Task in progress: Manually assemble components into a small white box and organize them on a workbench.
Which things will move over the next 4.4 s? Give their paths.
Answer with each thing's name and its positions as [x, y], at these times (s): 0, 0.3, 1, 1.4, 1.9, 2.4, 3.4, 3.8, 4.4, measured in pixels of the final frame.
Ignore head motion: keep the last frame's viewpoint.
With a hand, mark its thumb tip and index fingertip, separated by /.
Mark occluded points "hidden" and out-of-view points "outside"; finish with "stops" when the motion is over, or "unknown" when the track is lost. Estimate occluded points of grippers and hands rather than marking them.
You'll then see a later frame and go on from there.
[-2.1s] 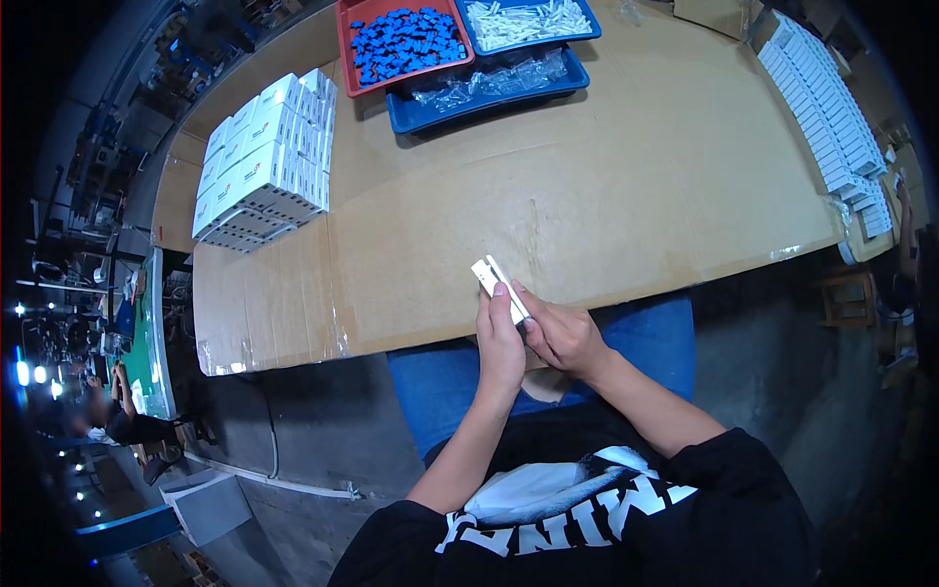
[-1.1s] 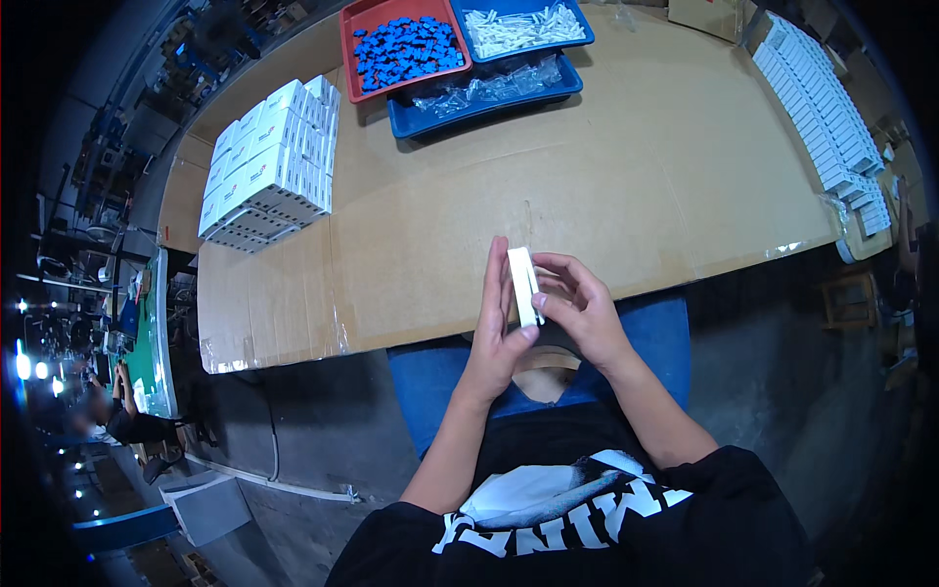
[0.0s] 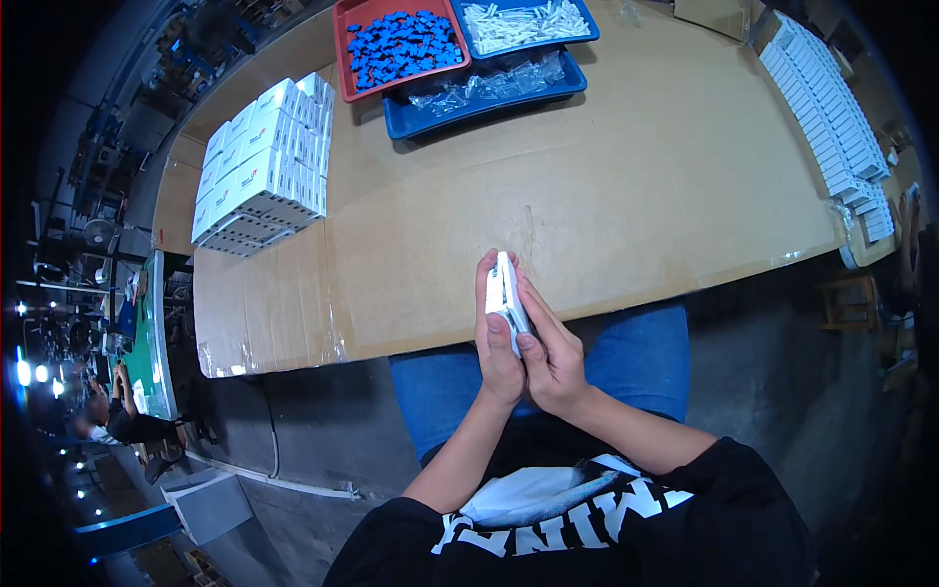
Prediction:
white square box base: [499, 298] [496, 299] [502, 316] [496, 321] [513, 306] [527, 312] [498, 292] [501, 290] [492, 298]
white square box lid: [514, 299] [511, 302] [513, 311] [510, 317] [524, 304] [539, 311] [515, 288] [515, 288] [506, 293]
left hand: [488, 320]/[493, 254] [496, 326]/[472, 253] [507, 343]/[487, 277] [491, 344]/[481, 277] [476, 288]/[520, 271] [496, 284]/[540, 278] [501, 292]/[507, 273] [507, 292]/[507, 274] [493, 296]/[512, 289]
right hand: [518, 334]/[519, 288] [526, 306]/[516, 272] [509, 328]/[508, 285] [511, 326]/[503, 289] [524, 354]/[516, 277] [524, 350]/[525, 283] [538, 323]/[522, 277] [534, 318]/[526, 275] [530, 319]/[517, 288]

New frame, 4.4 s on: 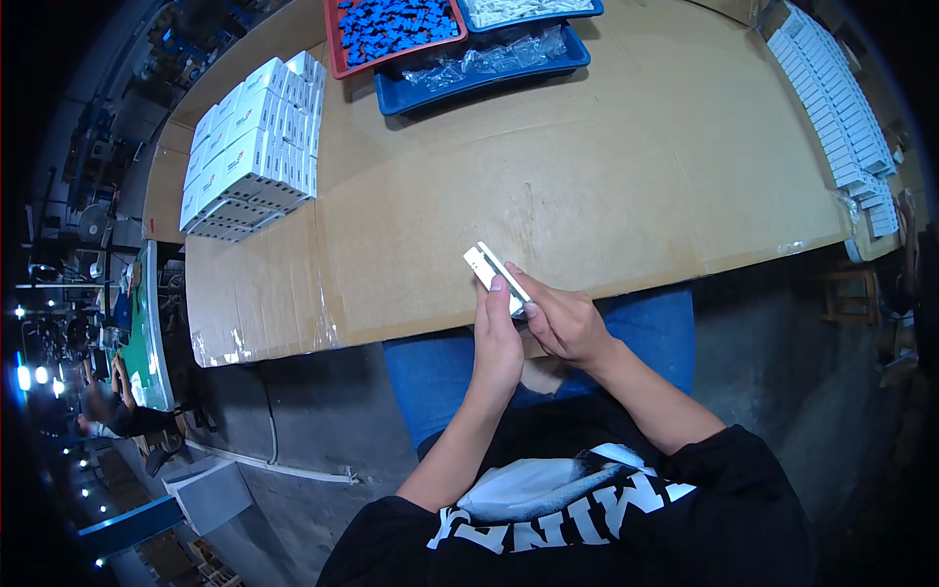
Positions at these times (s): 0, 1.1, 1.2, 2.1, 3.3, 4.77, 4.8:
white square box base: [490, 280] [497, 268] [497, 268] [506, 284] [497, 295] [507, 320] [504, 313]
white square box lid: [505, 276] [507, 271] [507, 271] [493, 290] [510, 288] [562, 265] [564, 260]
left hand: [491, 278]/[510, 271] [479, 277]/[481, 234] [478, 284]/[484, 233] [523, 324]/[474, 236] [499, 341]/[479, 253] [472, 288]/[526, 276] [471, 284]/[522, 268]
right hand: [530, 303]/[517, 270] [508, 309]/[512, 262] [511, 311]/[515, 263] [520, 289]/[509, 263] [513, 304]/[505, 267] [568, 273]/[553, 220] [569, 263]/[557, 210]

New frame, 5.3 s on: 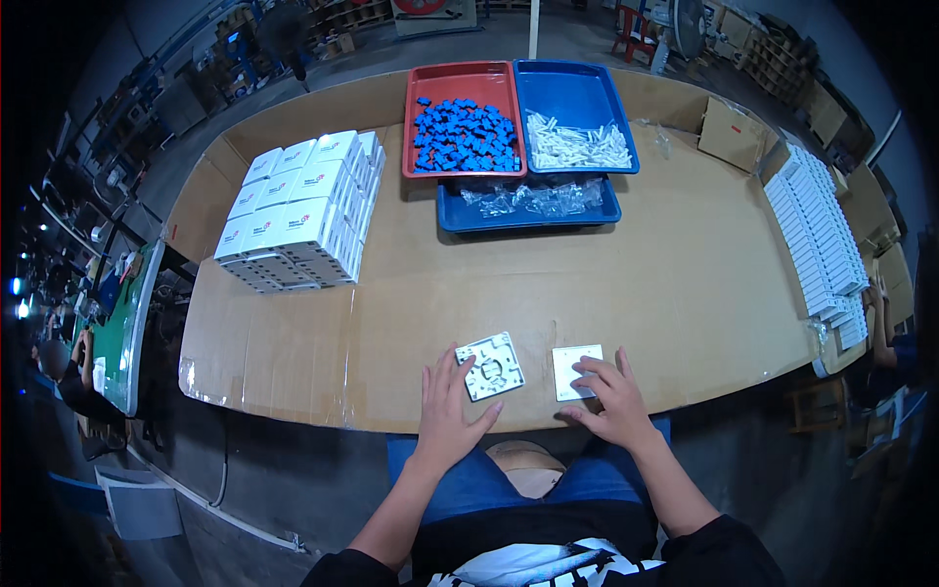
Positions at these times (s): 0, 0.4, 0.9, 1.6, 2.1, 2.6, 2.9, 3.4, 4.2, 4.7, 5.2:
white square box base: [490, 365] [505, 357] [503, 348] stops
white square box lid: [578, 373] [567, 322] stops
small clear plastic bag: hidden hidden hidden [549, 272] [530, 390] [522, 378] [528, 391] [543, 409] [549, 432] [544, 433] [542, 434]
left hand: [494, 399]/[469, 358] [502, 366]/[489, 333] [501, 361]/[486, 332] [483, 362]/[473, 338] [508, 367]/[530, 360] [503, 373]/[524, 360] [516, 381]/[524, 371] [537, 411]/[532, 405] [544, 437]/[542, 426] [540, 409]/[560, 427] [541, 408]/[563, 421]
right hand: [565, 413]/[581, 386] [558, 349]/[566, 331] [519, 218]/[533, 212] [559, 279]/[555, 275] [556, 376]/[550, 371] [533, 399]/[525, 408] [537, 395]/[527, 397] [560, 413]/[551, 397] [562, 440]/[566, 429] [562, 435]/[565, 432] [559, 444]/[552, 442]

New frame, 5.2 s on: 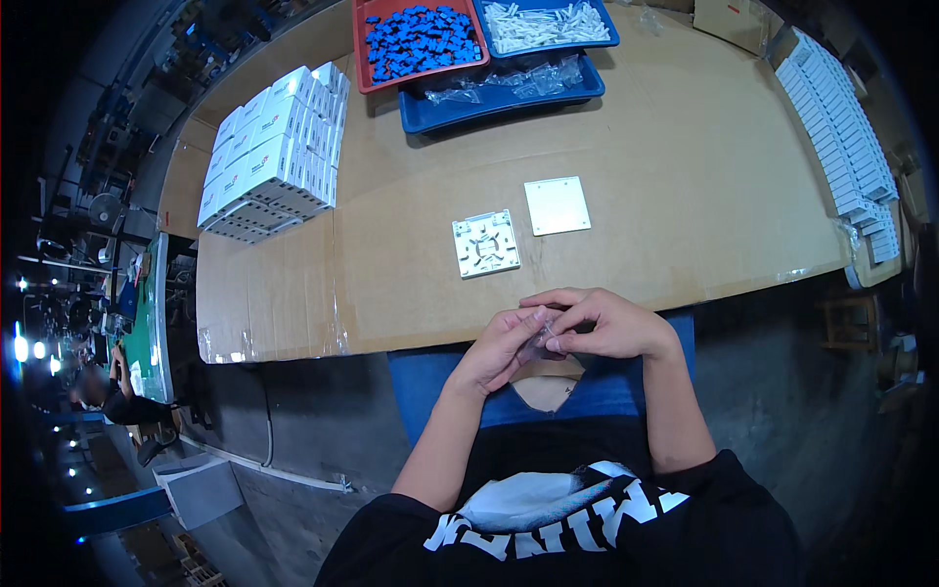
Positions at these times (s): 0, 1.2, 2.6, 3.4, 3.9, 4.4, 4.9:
small clear plastic bag: [538, 338] [550, 339] [542, 312] [542, 311] stops
small metal screw: hidden hidden hidden [535, 2] [578, 145] [550, 275] [534, 298]
left hand: [535, 307]/[564, 321] [539, 309]/[568, 328] [531, 285]/[570, 300] [528, 282]/[568, 298] [515, 276]/[557, 283] [514, 269]/[558, 286] [520, 276]/[558, 291]
right hand: [557, 348]/[549, 346] [553, 321]/[553, 343] [555, 25]/[546, 25] outside [577, 149]/[570, 143] [560, 272]/[559, 264] [548, 293]/[541, 286]

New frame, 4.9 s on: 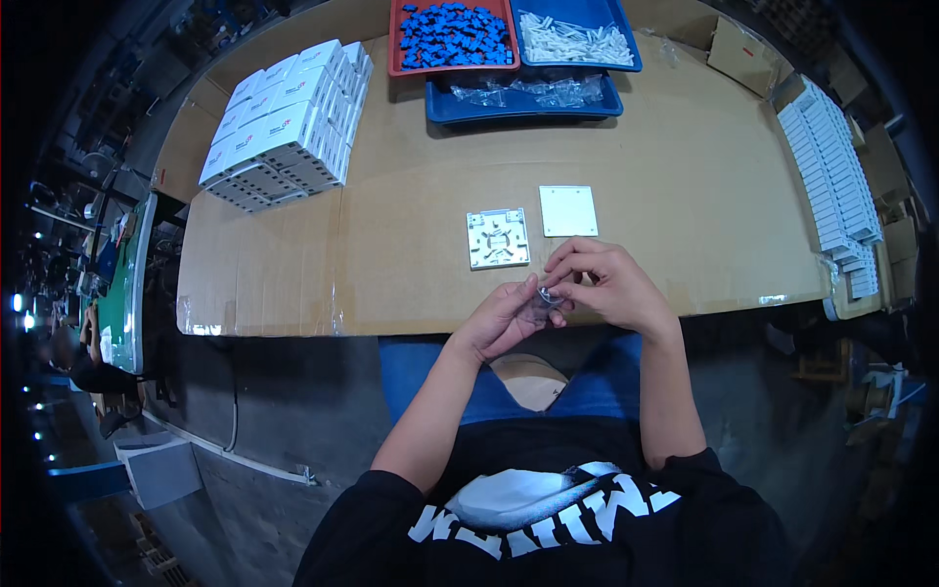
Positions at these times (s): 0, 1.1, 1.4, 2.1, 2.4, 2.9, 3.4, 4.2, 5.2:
white plastic wall plug: hidden hidden hidden hidden hidden [614, 48] [614, 93] [550, 288] [532, 313]
right hand: [559, 289]/[553, 283] [534, 277]/[534, 298] [536, 283]/[536, 300] [615, 73]/[614, 69] [603, 55]/[605, 48] [604, 45]/[606, 43] [627, 94]/[621, 92] [559, 280]/[551, 274] [541, 287]/[531, 294]

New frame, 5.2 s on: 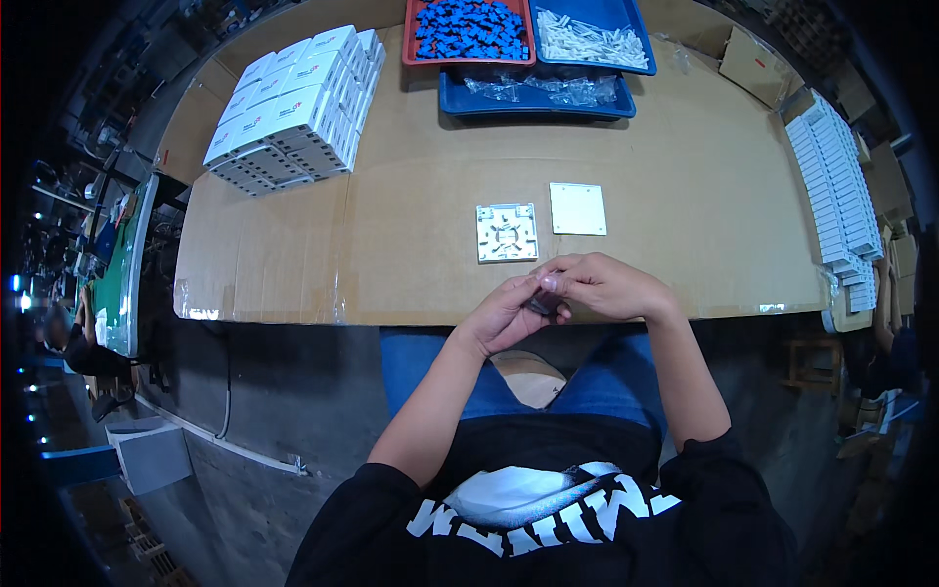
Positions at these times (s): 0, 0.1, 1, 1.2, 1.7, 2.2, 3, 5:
white plastic wall plug: hidden hidden hidden hidden hidden [597, 33] [597, 12] [548, 296]
left hand: [539, 270]/[567, 279] [541, 267]/[569, 276] [537, 263]/[576, 273] [538, 262]/[577, 272] [545, 263]/[583, 276] [552, 268]/[588, 277] [546, 268]/[584, 278] [540, 264]/[569, 272]
right hand: [550, 281]/[538, 287] [553, 272]/[541, 282] [621, 93]/[614, 91] [616, 67]/[609, 63] [606, 40]/[602, 40] [602, 38]/[601, 38] [593, 7]/[589, 12] [554, 268]/[549, 284]

